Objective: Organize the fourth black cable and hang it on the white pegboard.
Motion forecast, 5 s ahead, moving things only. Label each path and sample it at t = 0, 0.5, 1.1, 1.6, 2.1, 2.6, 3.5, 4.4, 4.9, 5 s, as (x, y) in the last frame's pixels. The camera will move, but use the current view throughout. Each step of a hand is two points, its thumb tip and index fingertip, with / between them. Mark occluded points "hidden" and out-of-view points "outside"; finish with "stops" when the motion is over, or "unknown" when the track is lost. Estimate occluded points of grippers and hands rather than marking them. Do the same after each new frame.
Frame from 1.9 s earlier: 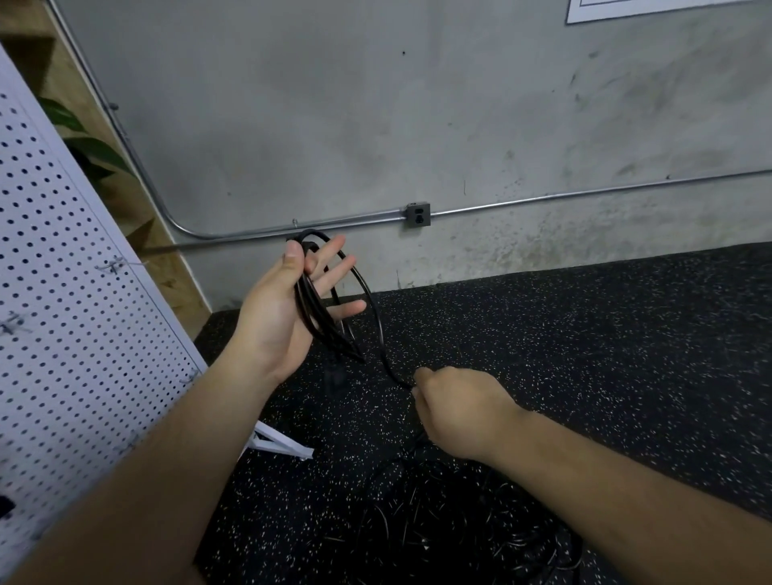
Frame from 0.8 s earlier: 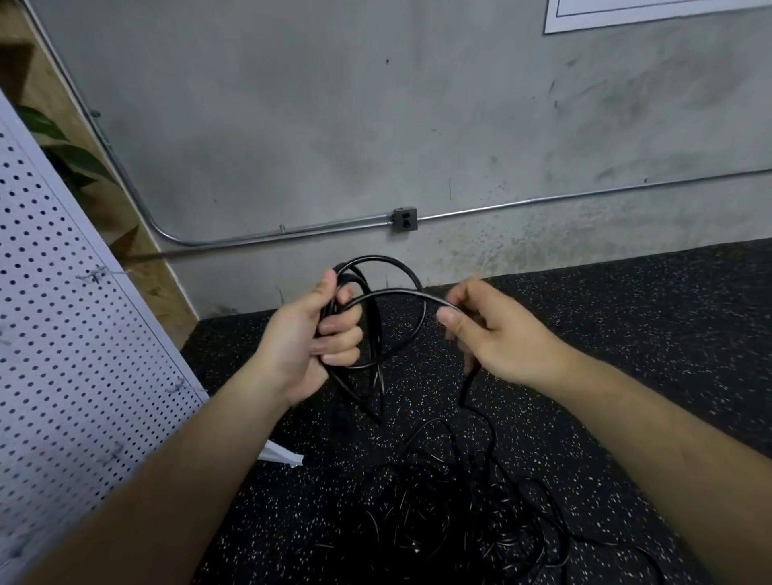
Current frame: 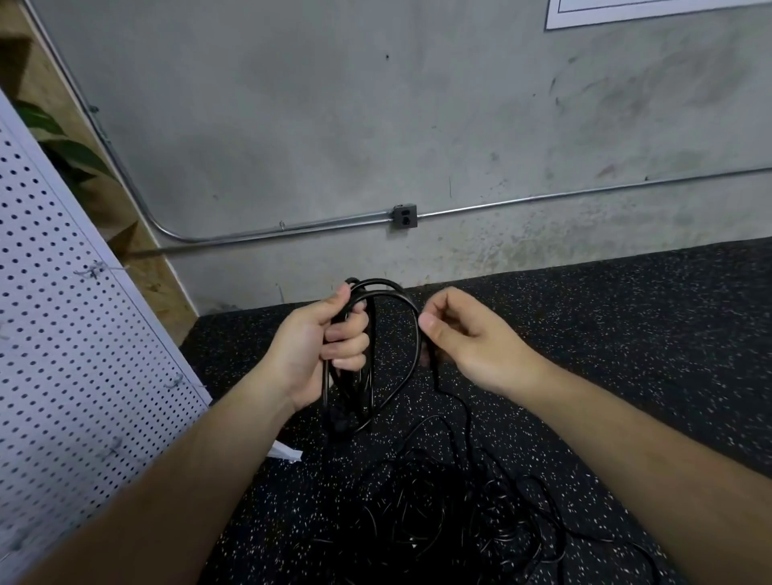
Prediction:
long black power cable: (372, 350) (380, 365) (376, 373) (401, 339) (373, 310) (297, 287) (340, 305) (312, 283) (347, 321) (367, 324)
left hand: (351, 288)/(358, 312) (369, 293)/(370, 320) (352, 276)/(362, 309) (373, 285)/(395, 279) (341, 280)/(357, 292) (266, 263)/(282, 276) (337, 285)/(349, 288) (318, 263)/(340, 257) (348, 314)/(363, 319) (367, 322)/(376, 330)
right hand: (423, 319)/(426, 328) (411, 297)/(401, 287) (401, 288)/(382, 329) (444, 250)/(425, 288) (419, 268)/(386, 296) (398, 363)/(402, 362) (360, 408)/(343, 404) (364, 459)/(371, 475) (393, 346)/(389, 344) (392, 328)/(393, 326)

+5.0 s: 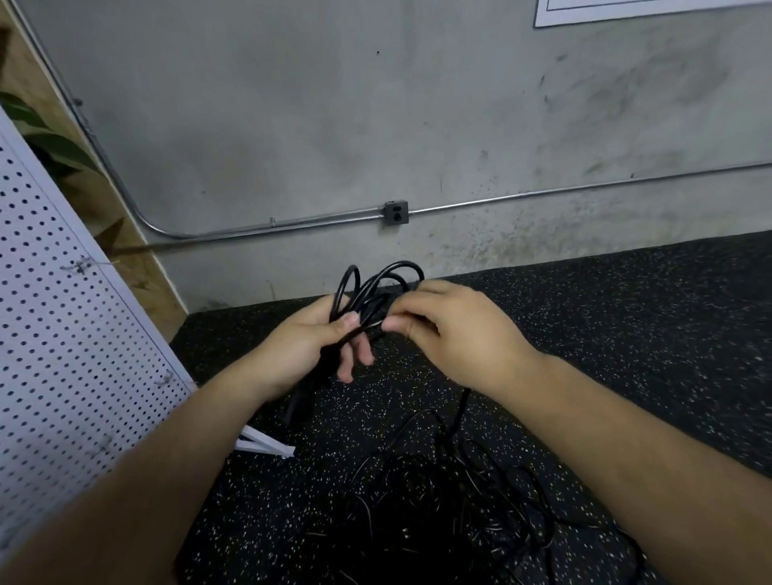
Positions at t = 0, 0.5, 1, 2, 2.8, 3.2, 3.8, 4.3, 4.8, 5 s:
long black power cable: (359, 316) (393, 336) (380, 364) (387, 356) (329, 290) (294, 291) (331, 312) (309, 278) (372, 310) (372, 328)
left hand: (359, 314)/(368, 322) (380, 290)/(375, 323) (382, 311)/(377, 332) (371, 310)/(368, 292) (295, 252)/(313, 270) (276, 253)/(292, 269) (335, 289)/(355, 299) (337, 279)/(346, 281) (399, 324)/(389, 330) (381, 304)/(390, 315)
right hand: (384, 319)/(385, 318) (399, 295)/(422, 232) (388, 302)/(380, 286) (398, 277)/(399, 319) (375, 352)/(365, 353) (368, 389)/(367, 404) (344, 413)/(362, 422) (401, 374)/(391, 370) (418, 334)/(410, 327) (420, 297)/(428, 273)

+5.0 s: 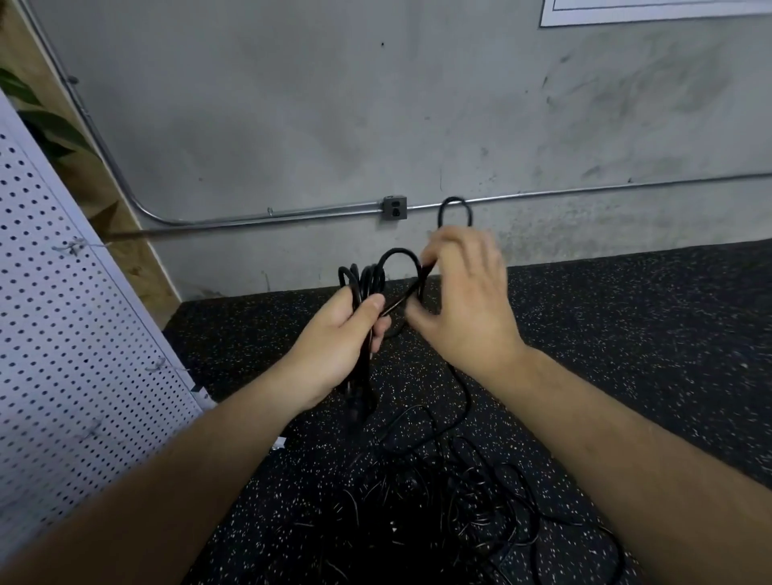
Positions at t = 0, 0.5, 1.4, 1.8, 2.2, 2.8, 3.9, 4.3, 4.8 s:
long black power cable: (368, 320) (275, 294) (349, 296) (316, 283) (288, 295) (305, 308) (293, 297) (350, 339) (332, 320)
left hand: (378, 296)/(387, 307) (309, 300)/(299, 301) (342, 279)/(340, 293) (266, 239)/(264, 241) (255, 242)/(250, 246) (303, 254)/(314, 270) (320, 271)/(331, 260) (378, 323)/(383, 333) (328, 281)/(327, 295)
right hand: (418, 291)/(427, 267) (518, 264)/(508, 258) (379, 335)/(390, 297) (389, 298)/(391, 323) (347, 372)/(353, 350) (368, 421)/(353, 422) (370, 427)/(354, 427) (348, 351)/(414, 335) (433, 304)/(424, 321)

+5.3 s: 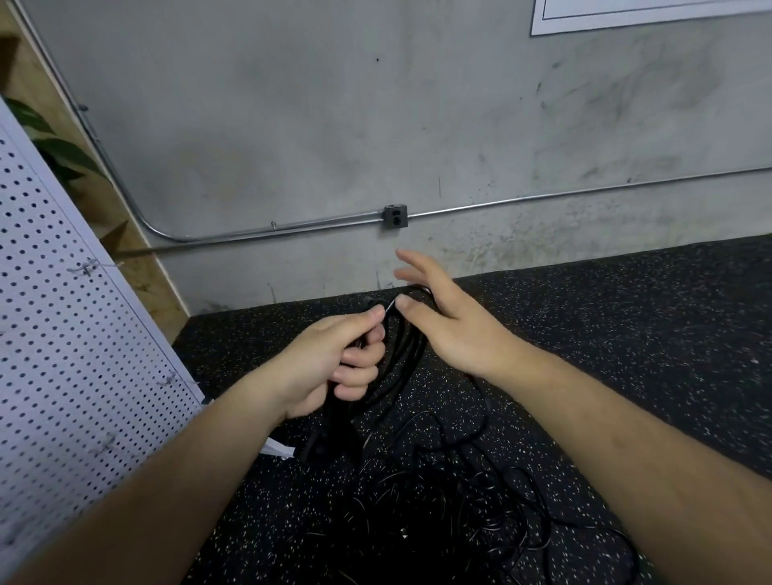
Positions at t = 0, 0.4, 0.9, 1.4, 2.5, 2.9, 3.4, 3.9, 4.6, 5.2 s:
long black power cable: (374, 368) (369, 358) (372, 354) (380, 329) (338, 280) (317, 272) (336, 282) (349, 303) (350, 296) (401, 337)
left hand: (385, 309)/(372, 341) (361, 290)/(351, 322) (352, 280)/(354, 308) (363, 275)/(376, 291) (315, 283)/(324, 278) (302, 278)/(308, 274) (320, 288)/(327, 284) (349, 303)/(359, 296) (356, 324)/(368, 306) (392, 342)/(409, 335)
right hand: (397, 299)/(392, 253) (398, 281)/(374, 317) (394, 253)/(366, 303) (417, 233)/(392, 280) (379, 331)/(385, 345) (408, 312)/(386, 315) (410, 321)/(414, 322) (378, 357)/(375, 373) (403, 319)/(379, 317) (405, 305)/(415, 240)

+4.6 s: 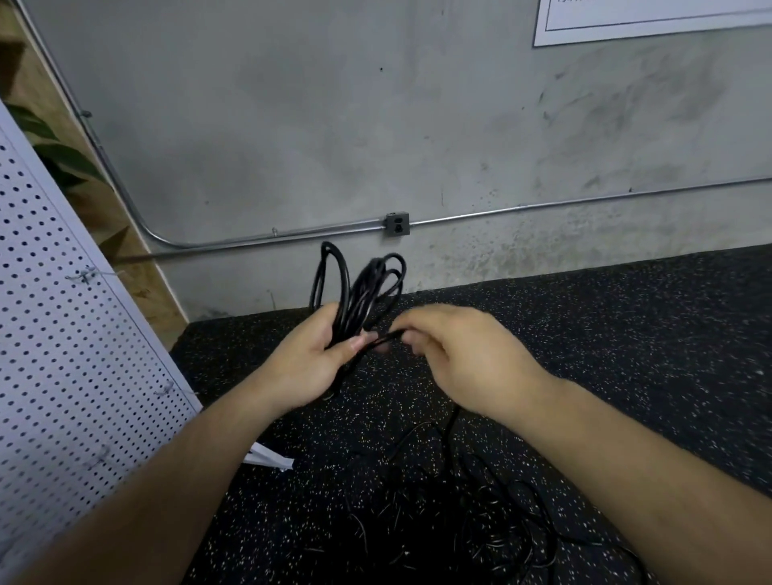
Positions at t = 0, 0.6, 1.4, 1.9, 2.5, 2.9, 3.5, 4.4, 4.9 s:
long black power cable: (356, 308) (409, 352) (399, 396) (347, 338) (286, 297) (303, 312) (356, 329) (368, 345) (381, 357)
left hand: (361, 337)/(374, 318) (399, 357)/(418, 351) (406, 368)/(414, 388) (331, 294)/(331, 316) (249, 248)/(264, 266) (298, 271)/(316, 289) (379, 317)/(390, 314) (357, 307)/(368, 328) (371, 299)/(373, 325)
right hand: (411, 333)/(386, 330) (414, 318)/(423, 251) (391, 360)/(388, 336) (405, 325)/(390, 345) (379, 412)/(381, 423) (380, 401)/(365, 401) (391, 373)/(386, 371) (455, 288)/(439, 298) (438, 289)/(423, 288)

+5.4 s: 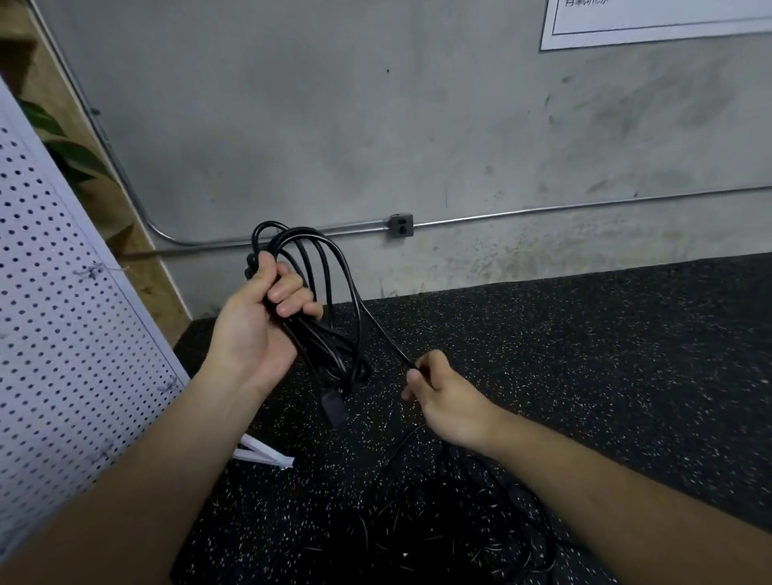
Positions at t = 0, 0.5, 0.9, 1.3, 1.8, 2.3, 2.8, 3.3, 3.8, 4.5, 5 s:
long black power cable: (314, 311) (313, 309) (350, 327) (372, 337) (376, 357) (369, 333) (350, 332) (307, 308) (277, 297) (372, 334) (386, 378)
left hand: (273, 251)/(283, 270) (308, 266)/(332, 283) (370, 310)/(386, 317) (374, 304)/(377, 322) (376, 316)/(375, 332) (348, 282)/(353, 304) (339, 292)/(342, 300) (278, 252)/(288, 268) (301, 269)/(325, 274) (353, 285)/(359, 304) (408, 323)/(399, 351)
right hand: (408, 370)/(413, 377) (378, 402)/(379, 403) (384, 366)/(364, 354) (388, 328)/(425, 336) (416, 317)/(416, 313) (435, 315)/(433, 333) (414, 336)/(408, 333) (389, 413)/(378, 424) (405, 390)/(375, 385) (437, 311)/(445, 330) (419, 325)/(421, 328)

